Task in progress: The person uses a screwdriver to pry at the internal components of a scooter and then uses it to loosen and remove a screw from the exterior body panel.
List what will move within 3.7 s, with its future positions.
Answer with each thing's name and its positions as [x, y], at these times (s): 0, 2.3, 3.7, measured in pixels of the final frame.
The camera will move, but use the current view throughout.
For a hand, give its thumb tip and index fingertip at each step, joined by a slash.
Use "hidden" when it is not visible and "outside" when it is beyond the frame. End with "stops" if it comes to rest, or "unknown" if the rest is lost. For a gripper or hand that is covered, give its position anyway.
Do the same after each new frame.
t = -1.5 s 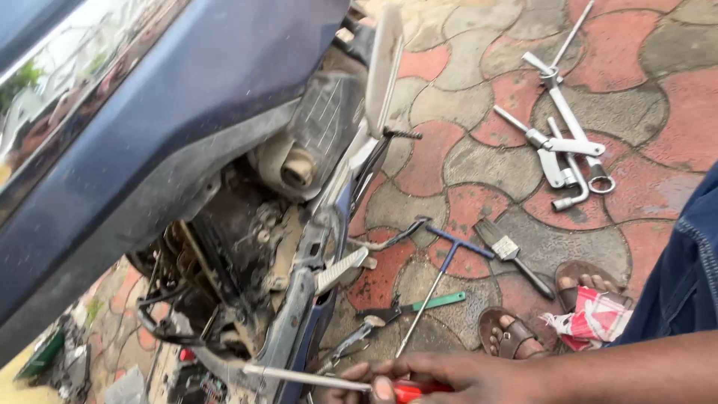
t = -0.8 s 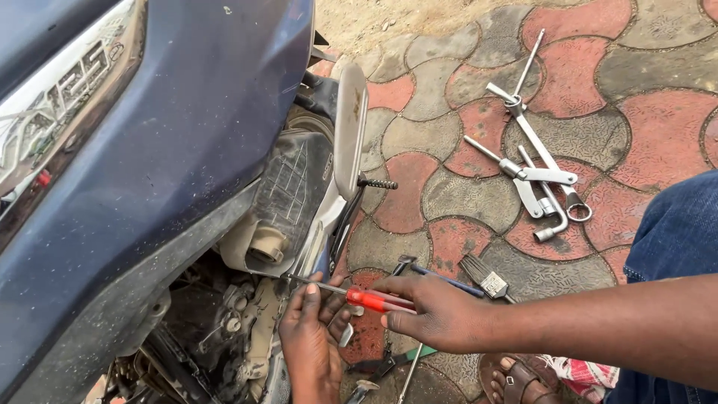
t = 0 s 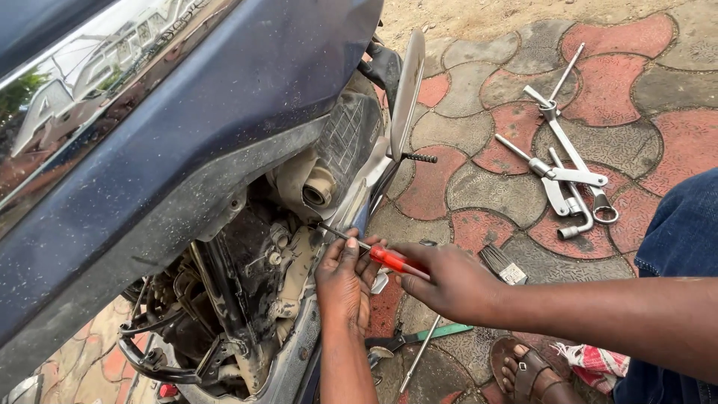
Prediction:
red-handled screwdriver: [379, 255] [391, 241] [390, 246]
right hand: [403, 284]/[391, 248] [420, 263]/[402, 231] [422, 246]/[405, 260]

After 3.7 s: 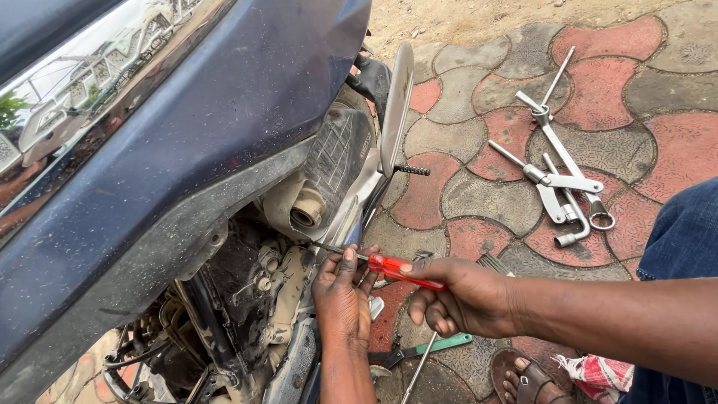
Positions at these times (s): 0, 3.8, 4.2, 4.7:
red-handled screwdriver: [379, 264] [383, 244] [374, 252] [381, 254]
right hand: [411, 264]/[396, 278] [410, 248]/[395, 250] [406, 244]/[390, 252] [406, 246]/[395, 260]

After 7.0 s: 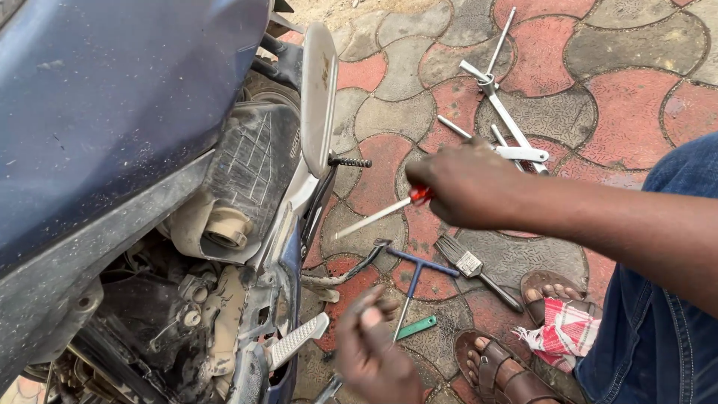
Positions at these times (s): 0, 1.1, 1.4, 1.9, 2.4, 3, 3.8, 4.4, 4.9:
red-handled screwdriver: [413, 198] [343, 230] [295, 243] [289, 215] [285, 224] [295, 228] [278, 216] [274, 223] [274, 222]
left hand: [353, 326]/[354, 309] [418, 252]/[408, 228] [249, 241]/[252, 210] [236, 220]/[237, 202] [239, 221]/[239, 201] [242, 221]/[242, 200] [233, 219]/[236, 205] [223, 220]/[225, 201] [222, 222]/[224, 200]
right hand: [436, 200]/[423, 203] [364, 258]/[347, 223] [354, 265]/[308, 223] [326, 245]/[290, 205] [325, 253]/[292, 212] [325, 246]/[292, 207] [315, 259]/[302, 219] [322, 256]/[298, 216] [313, 252]/[296, 223]

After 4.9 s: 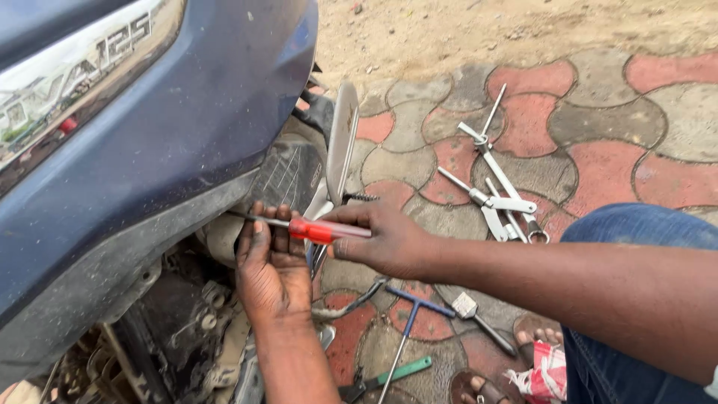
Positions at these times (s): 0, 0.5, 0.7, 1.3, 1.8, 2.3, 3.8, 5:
red-handled screwdriver: [297, 228] [294, 229] [291, 222] [283, 221] [283, 228] [283, 228] [302, 224] [302, 223]
left hand: [254, 226]/[256, 209] [252, 224]/[256, 209] [255, 223]/[257, 209] [250, 218]/[258, 204] [251, 222]/[259, 210] [257, 220]/[264, 211] [288, 225]/[293, 212] [278, 220]/[281, 203]
right hand: [330, 251]/[315, 229] [336, 250]/[316, 231] [327, 246]/[305, 225] [301, 221]/[310, 237] [316, 254]/[307, 222] [313, 244]/[310, 224] [331, 237]/[345, 250] [318, 234]/[334, 245]

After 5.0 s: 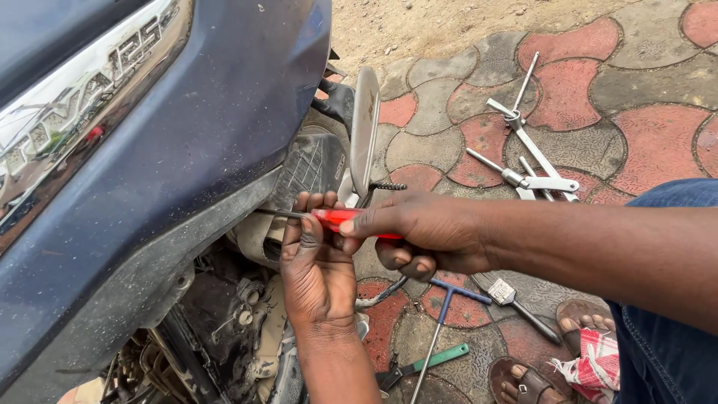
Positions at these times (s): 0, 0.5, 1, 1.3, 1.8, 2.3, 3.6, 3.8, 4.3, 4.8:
red-handled screwdriver: [326, 218] [320, 214] [317, 216] [318, 214] [318, 214] [318, 216] [313, 207] [311, 204] [304, 206] [322, 213]
left hand: [303, 216]/[304, 198] [305, 215]/[299, 193] [302, 217]/[303, 195] [304, 214]/[303, 191] [305, 218]/[304, 192] [305, 221]/[305, 194] [296, 210]/[300, 196] [307, 217]/[305, 193] [276, 234]/[229, 225] [275, 223]/[242, 231]
right hand: [344, 228]/[361, 238] [342, 213]/[359, 246] [346, 217]/[362, 251] [345, 235]/[355, 218] [351, 202]/[365, 231] [354, 221]/[352, 201] [339, 231]/[325, 189] [353, 210]/[356, 205] [348, 214]/[343, 200] [341, 227]/[330, 182]

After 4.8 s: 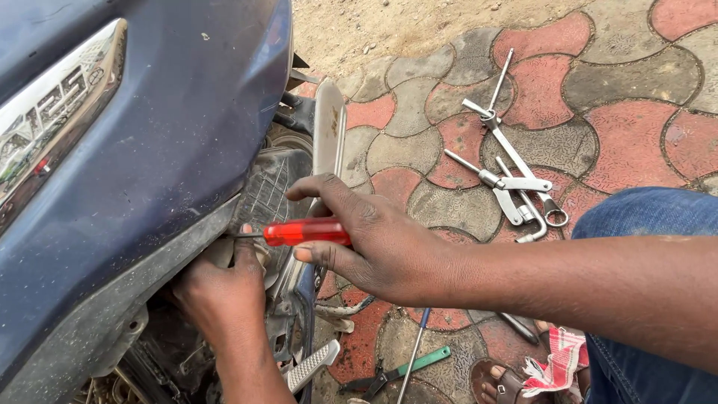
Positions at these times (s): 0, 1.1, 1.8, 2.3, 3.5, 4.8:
red-handled screwdriver: [276, 235] [281, 243] [351, 198] [420, 175] [364, 133] [320, 154]
left hand: [247, 236]/[213, 245] [242, 233]/[204, 242] [284, 298]/[271, 294] [420, 332]/[411, 331] [328, 152]/[332, 150] [281, 152]/[284, 141]
right hand: [297, 249]/[284, 202] [303, 245]/[301, 240] [367, 164]/[365, 166] [398, 126]/[424, 120] [396, 123]/[410, 98] [347, 156]/[344, 151]

